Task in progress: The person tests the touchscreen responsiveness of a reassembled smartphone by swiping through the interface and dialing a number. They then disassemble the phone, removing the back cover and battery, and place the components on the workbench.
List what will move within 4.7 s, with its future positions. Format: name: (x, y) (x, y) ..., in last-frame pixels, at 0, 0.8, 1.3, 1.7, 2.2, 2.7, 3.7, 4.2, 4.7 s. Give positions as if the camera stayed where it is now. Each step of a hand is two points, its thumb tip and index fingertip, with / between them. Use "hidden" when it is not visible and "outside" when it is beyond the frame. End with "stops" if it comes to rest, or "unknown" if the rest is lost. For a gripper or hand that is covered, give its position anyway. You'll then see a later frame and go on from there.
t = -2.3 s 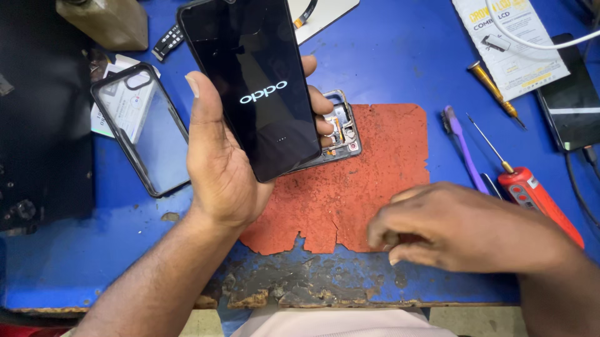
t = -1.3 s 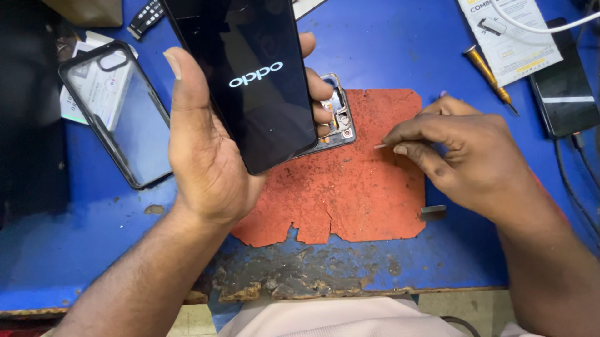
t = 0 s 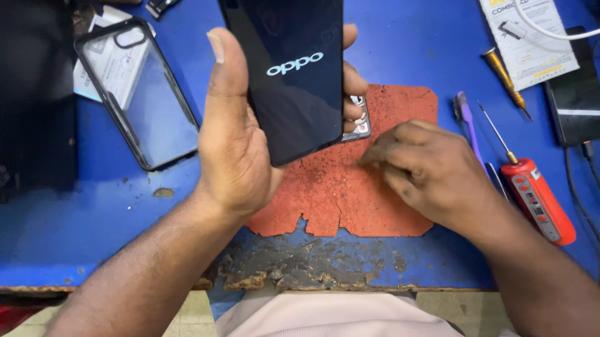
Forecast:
black Oppo smartphone: (291, 59) (297, 67) (299, 67) (308, 65) (309, 68) (307, 69) (312, 70) (315, 70) (328, 76)
thin metal pry blade: (360, 166) (336, 198) (362, 205) (382, 211) (381, 216) hidden hidden (388, 157) (388, 158)
left hand: (197, 30)/(337, 51) (202, 41)/(335, 57) (203, 44)/(332, 63) (205, 44)/(336, 62) (211, 55)/(334, 66) (214, 55)/(332, 66) (217, 53)/(337, 67) (229, 29)/(363, 52) (246, 40)/(372, 66)
right hand: (385, 170)/(370, 162) (367, 192)/(349, 186) (417, 169)/(391, 167) (415, 217)/(397, 205) (408, 221)/(395, 210) (387, 222)/(371, 211) (411, 210)/(396, 204) (421, 165)/(399, 149) (416, 178)/(399, 156)

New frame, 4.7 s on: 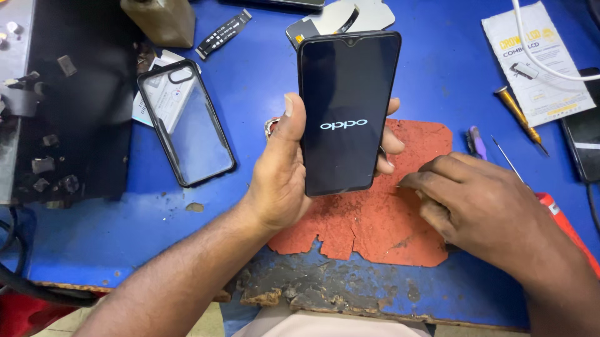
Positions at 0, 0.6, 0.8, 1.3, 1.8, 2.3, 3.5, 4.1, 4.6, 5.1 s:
black Oppo smartphone: (345, 115) (350, 120) (349, 119) (354, 125) (367, 142) (350, 134) (366, 148) (361, 142) (357, 138) (353, 136)
left hand: (284, 89)/(381, 108) (293, 92)/(388, 108) (292, 94)/(383, 106) (301, 94)/(393, 113) (324, 101)/(407, 124) (301, 97)/(385, 110) (327, 113)/(397, 153) (317, 111)/(389, 132) (310, 107)/(386, 121) (301, 101)/(381, 113)
right hand: (424, 205)/(407, 184) (428, 203)/(414, 188) (423, 205)/(412, 187) (421, 197)/(415, 181) (422, 196)/(417, 177) (413, 196)/(413, 183) (409, 191)/(413, 183) (405, 194)/(406, 185) (404, 195)/(406, 183) (403, 199)/(403, 185)

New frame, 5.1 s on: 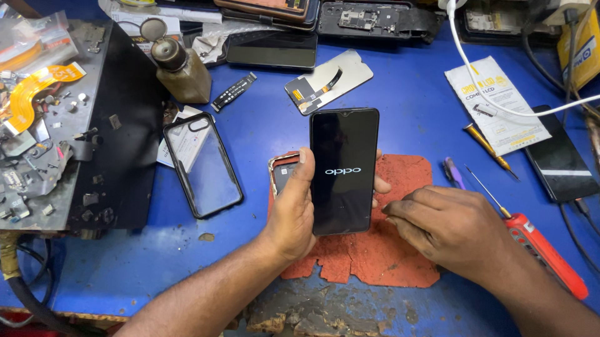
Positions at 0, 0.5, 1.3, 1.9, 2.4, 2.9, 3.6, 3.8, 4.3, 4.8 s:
black Oppo smartphone: (343, 171) (343, 172) (344, 169) (361, 179) (368, 187) (353, 172) (352, 170) (352, 170) (361, 185) (361, 187)
left hand: (300, 146)/(366, 153) (299, 147)/(366, 153) (299, 143)/(369, 153) (324, 160)/(384, 171) (332, 161)/(390, 180) (314, 153)/(373, 160) (311, 150)/(371, 162) (311, 151)/(369, 162) (327, 166)/(372, 176) (327, 163)/(384, 181)
right hand: (393, 225)/(392, 212) (393, 225)/(390, 211) (394, 224)/(391, 211) (407, 211)/(411, 186) (414, 208)/(418, 157) (395, 228)/(393, 183) (390, 238)/(385, 194) (391, 237)/(386, 193) (393, 226)/(391, 186) (397, 223)/(397, 175)

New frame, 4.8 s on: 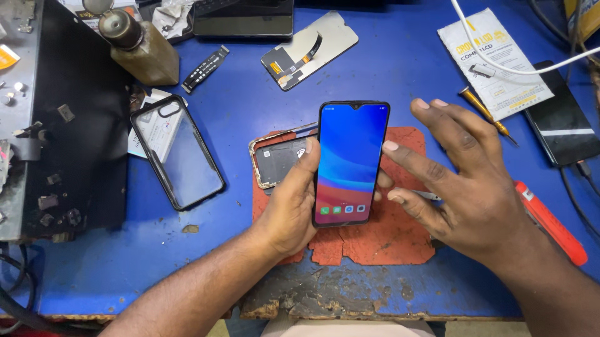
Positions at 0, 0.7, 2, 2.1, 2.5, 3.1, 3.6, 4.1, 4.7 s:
black Oppo smartphone: (349, 164) (364, 179) (356, 172) (356, 172) (357, 167) (333, 149) (332, 148) (336, 151) (330, 147)
left hand: (308, 138)/(374, 155) (329, 156)/(380, 175) (320, 147)/(378, 166) (321, 149)/(376, 165) (316, 151)/(361, 151) (287, 131)/(356, 135) (284, 129)/(356, 132) (288, 131)/(356, 134) (279, 127)/(348, 131)
right hand: (390, 200)/(389, 148) (383, 203)/(392, 133) (381, 206)/(391, 146) (380, 207)/(390, 147) (365, 218)/(361, 168) (382, 205)/(387, 153) (373, 233)/(362, 197) (388, 195)/(376, 155) (381, 229)/(350, 215)

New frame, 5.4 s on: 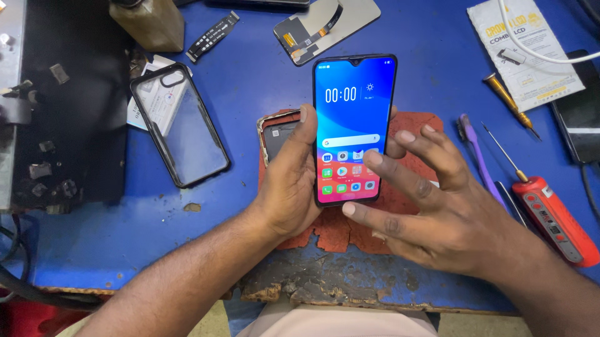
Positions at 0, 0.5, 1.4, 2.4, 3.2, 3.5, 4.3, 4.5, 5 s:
black Oppo smartphone: (352, 131) (352, 129) (360, 135) (370, 147) (368, 146) (369, 147) (370, 145) (369, 144) (356, 133)
left hand: (301, 109)/(368, 112) (303, 109)/(373, 112) (311, 112)/(386, 120) (326, 124)/(379, 132) (322, 124)/(378, 132) (324, 125)/(378, 134) (324, 123)/(378, 131) (323, 121)/(389, 134) (308, 112)/(377, 116)
right hand: (374, 234)/(348, 222) (363, 236)/(343, 220) (378, 216)/(365, 185) (379, 227)/(370, 196) (380, 222)/(372, 188) (388, 207)/(386, 165) (389, 204)/(388, 163) (384, 218)/(375, 183) (385, 220)/(373, 195)

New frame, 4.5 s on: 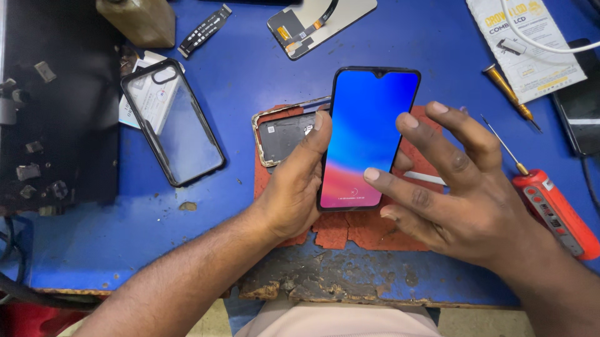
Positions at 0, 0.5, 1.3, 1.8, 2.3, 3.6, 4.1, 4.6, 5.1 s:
black Oppo smartphone: (367, 139) (352, 127) (351, 125) (358, 130) (359, 131) (353, 128) (357, 125) (347, 120) (346, 121)
left hand: (319, 115)/(387, 128) (303, 105)/(374, 109) (304, 106)/(379, 102) (311, 110)/(384, 109) (311, 114)/(378, 113) (301, 107)/(381, 106) (303, 110)/(362, 103) (291, 103)/(362, 88) (293, 99)/(368, 89)
right hand: (382, 214)/(372, 179) (383, 216)/(370, 190) (390, 190)/(381, 165) (367, 198)/(364, 156) (378, 192)/(371, 150) (376, 197)/(373, 167) (368, 207)/(357, 180) (394, 200)/(375, 190) (378, 210)/(357, 207)

